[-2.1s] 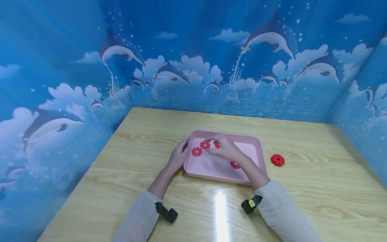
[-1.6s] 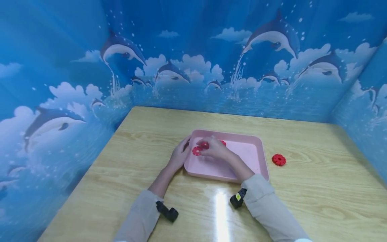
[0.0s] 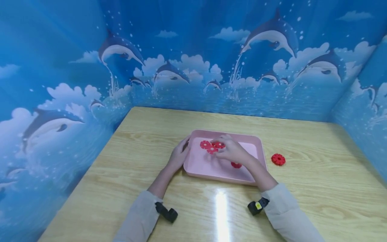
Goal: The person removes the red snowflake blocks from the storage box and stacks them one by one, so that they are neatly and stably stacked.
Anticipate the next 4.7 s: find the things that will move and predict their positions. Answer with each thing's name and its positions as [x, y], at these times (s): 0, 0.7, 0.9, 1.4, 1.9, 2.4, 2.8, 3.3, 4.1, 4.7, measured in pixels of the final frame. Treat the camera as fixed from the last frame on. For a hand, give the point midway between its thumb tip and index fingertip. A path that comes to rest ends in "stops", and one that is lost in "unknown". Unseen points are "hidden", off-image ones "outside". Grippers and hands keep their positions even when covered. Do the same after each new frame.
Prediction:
red snowflake block: [212, 149] [233, 146] [240, 147] [257, 148] [271, 149] [281, 150] [282, 154] [280, 157] stops
right hand: [212, 149] [233, 147] [240, 147] [257, 148] [272, 148] [281, 150] [284, 153] [282, 156] stops

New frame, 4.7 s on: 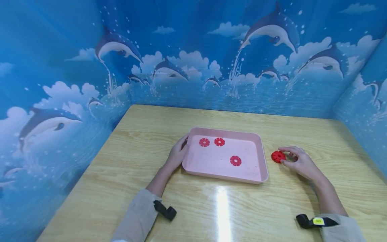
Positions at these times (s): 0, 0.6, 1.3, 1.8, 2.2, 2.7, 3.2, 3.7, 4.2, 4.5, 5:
red snowflake block: [204, 142] [204, 142] [204, 142] [204, 142] [204, 142] [204, 142] [204, 142] [205, 143] [209, 143] [214, 141] [227, 142]
right hand: [280, 155] [280, 153] [245, 144] [217, 140] [207, 140] [204, 142] [204, 143] [204, 143] [209, 142] [214, 142] [226, 143]

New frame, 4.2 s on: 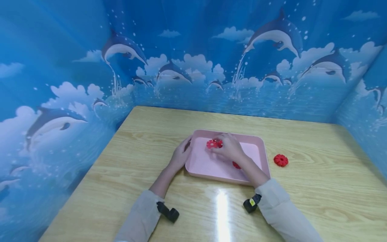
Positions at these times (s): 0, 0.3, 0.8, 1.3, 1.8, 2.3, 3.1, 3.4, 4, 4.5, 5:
red snowflake block: [212, 145] [217, 143] [230, 144] [247, 146] [268, 147] [284, 150] [286, 156] [284, 157] stops
right hand: [212, 144] [217, 144] [229, 145] [248, 147] [268, 148] [284, 150] [288, 156] [286, 157] stops

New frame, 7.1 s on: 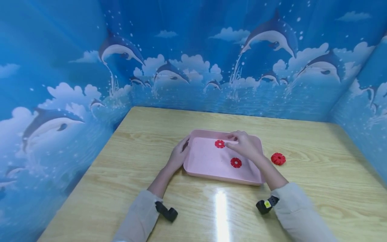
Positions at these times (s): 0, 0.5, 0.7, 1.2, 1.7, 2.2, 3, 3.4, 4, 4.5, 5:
red snowflake block: [220, 144] [220, 144] [220, 144] [220, 144] [221, 143] [226, 141] [246, 143] [260, 145] [279, 145] [283, 150] [281, 154]
right hand: [226, 141] [219, 142] [219, 144] [219, 144] [220, 143] [227, 142] [248, 144] [261, 145] [280, 146] [285, 150] [284, 154]

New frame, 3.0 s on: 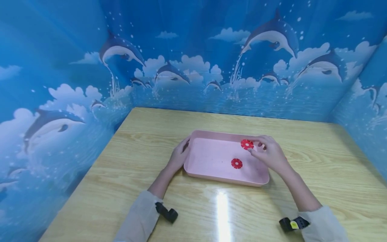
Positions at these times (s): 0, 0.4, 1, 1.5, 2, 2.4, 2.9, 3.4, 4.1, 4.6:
red snowflake block: [247, 144] [260, 145] [280, 146] [283, 150] [282, 155] [281, 156] stops
right hand: [249, 145] [262, 146] [281, 147] [286, 150] [285, 155] [284, 156] [284, 157] [283, 157] [283, 157] [284, 154]

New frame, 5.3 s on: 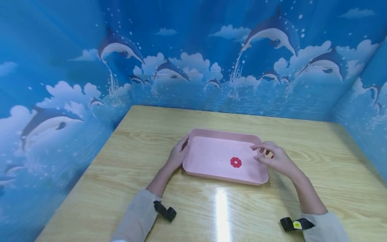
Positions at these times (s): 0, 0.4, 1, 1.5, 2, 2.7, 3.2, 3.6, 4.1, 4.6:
red snowflake block: [236, 162] [236, 162] [236, 162] [235, 162] [236, 163] [237, 159] [247, 152] [264, 150] [279, 150] [284, 153]
right hand: [254, 153] [238, 158] [237, 162] [236, 162] [236, 164] [238, 160] [249, 154] [265, 151] [281, 151] [285, 153]

